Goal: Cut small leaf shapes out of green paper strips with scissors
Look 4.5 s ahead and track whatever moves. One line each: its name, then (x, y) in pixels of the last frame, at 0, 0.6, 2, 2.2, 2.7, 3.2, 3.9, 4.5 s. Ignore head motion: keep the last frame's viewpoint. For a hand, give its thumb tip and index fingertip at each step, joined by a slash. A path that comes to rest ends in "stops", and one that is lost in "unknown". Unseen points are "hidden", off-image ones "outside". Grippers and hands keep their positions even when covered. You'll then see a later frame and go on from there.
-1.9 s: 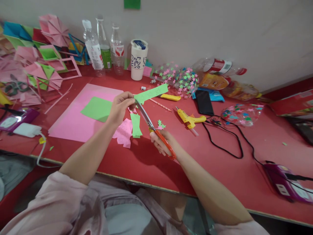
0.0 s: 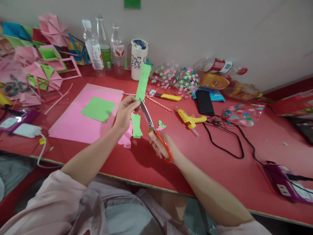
orange-handled scissors: (154, 129) (155, 128) (165, 121) (172, 120) (163, 121) (154, 128) stops
long green paper strip: (143, 82) (148, 81) (144, 110) stops
small green paper leaf piece: hidden hidden (154, 131) (155, 127) (150, 112) (139, 100) stops
left hand: (139, 101)/(136, 106) (138, 101)/(135, 105) (150, 133)/(148, 135) (156, 132)/(152, 135) (148, 112)/(146, 116) (137, 101)/(137, 104) stops
right hand: (148, 131)/(152, 142) (150, 131)/(154, 141) (156, 130)/(159, 133) (159, 125)/(161, 129) (156, 126)/(162, 135) (146, 135)/(155, 139) (148, 132)/(156, 139) (149, 130)/(155, 139)

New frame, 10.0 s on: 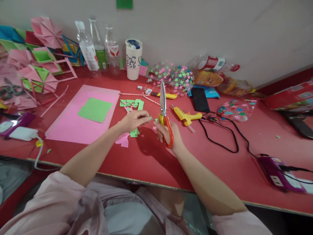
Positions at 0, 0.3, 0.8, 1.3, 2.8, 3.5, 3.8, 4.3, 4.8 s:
orange-handled scissors: (164, 116) (162, 117) (157, 117) (159, 115) (157, 118) (171, 113) (168, 115) (166, 116) (170, 115)
long green paper strip: (140, 106) (140, 106) (140, 106) (141, 109) (141, 111) (157, 120) (156, 119) (142, 121) (152, 123)
left hand: (149, 119)/(146, 123) (150, 125)/(148, 129) (136, 110)/(135, 113) (140, 116)/(141, 114) (136, 109)/(138, 111) (150, 124)/(151, 122) (150, 126)/(150, 123) (146, 113)/(147, 113) (154, 122)/(153, 125)
right hand: (153, 121)/(159, 128) (154, 124)/(157, 127) (159, 125)/(161, 125) (159, 124)/(162, 124) (156, 125)/(159, 127) (158, 119)/(161, 123) stops

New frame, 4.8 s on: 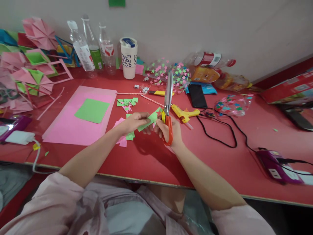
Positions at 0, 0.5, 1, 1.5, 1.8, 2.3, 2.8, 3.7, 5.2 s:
orange-handled scissors: (167, 113) (151, 122) (150, 122) (150, 123) (149, 123) (150, 123) (150, 122) (150, 122) (148, 125)
long green paper strip: (148, 121) (129, 96) (132, 96) (132, 96) (131, 96) (131, 96) (131, 97) (128, 104) (135, 106)
left hand: (151, 120)/(151, 123) (130, 96)/(130, 101) (132, 99)/(132, 103) (132, 99)/(132, 103) (132, 98)/(132, 103) (132, 99)/(132, 103) (132, 99)/(131, 103) (129, 98)/(127, 101) (132, 99)/(129, 107)
right hand: (155, 118)/(158, 123) (143, 129)/(151, 133) (144, 126)/(151, 133) (144, 125)/(149, 134) (144, 125)/(148, 134) (144, 125)/(149, 134) (144, 125)/(149, 134) (143, 125)/(150, 133) (142, 126)/(148, 136)

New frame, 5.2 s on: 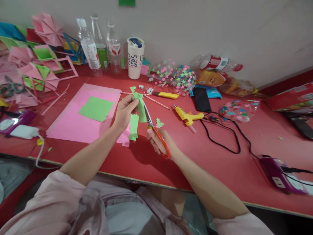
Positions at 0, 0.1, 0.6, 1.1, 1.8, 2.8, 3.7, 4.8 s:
orange-handled scissors: (152, 126) (152, 126) (152, 126) (153, 126) (155, 122) (158, 118) (151, 126) (151, 123)
long green paper strip: (141, 106) (141, 106) (142, 107) (141, 107) (135, 98) (137, 94) (126, 92) (126, 91)
left hand: (138, 99)/(135, 108) (138, 99)/(135, 108) (140, 100)/(135, 108) (139, 100)/(136, 106) (137, 97)/(136, 100) (147, 109)/(147, 111) (132, 96)/(134, 104) (133, 95)/(134, 104)
right hand: (147, 127)/(151, 137) (147, 127)/(151, 137) (147, 127)/(150, 137) (146, 126)/(152, 137) (149, 124)/(155, 134) (155, 122)/(155, 133) (147, 128)/(151, 138) (147, 126)/(151, 137)

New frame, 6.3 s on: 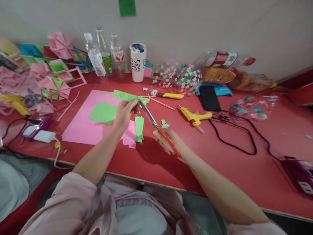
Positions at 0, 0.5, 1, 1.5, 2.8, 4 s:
orange-handled scissors: (157, 128) (157, 128) (157, 128) (156, 127) (160, 125) (171, 116)
long green paper strip: (130, 97) (130, 98) (130, 101) (133, 105) (135, 110) (162, 116)
left hand: (137, 100)/(139, 108) (134, 100)/(136, 107) (135, 100)/(135, 105) (139, 102)/(140, 108) (142, 105)/(142, 112) (159, 127)/(155, 131)
right hand: (151, 130)/(159, 139) (150, 131)/(160, 138) (151, 132)/(157, 140) (152, 130)/(155, 140) (153, 127)/(158, 137) (164, 125)/(166, 128)

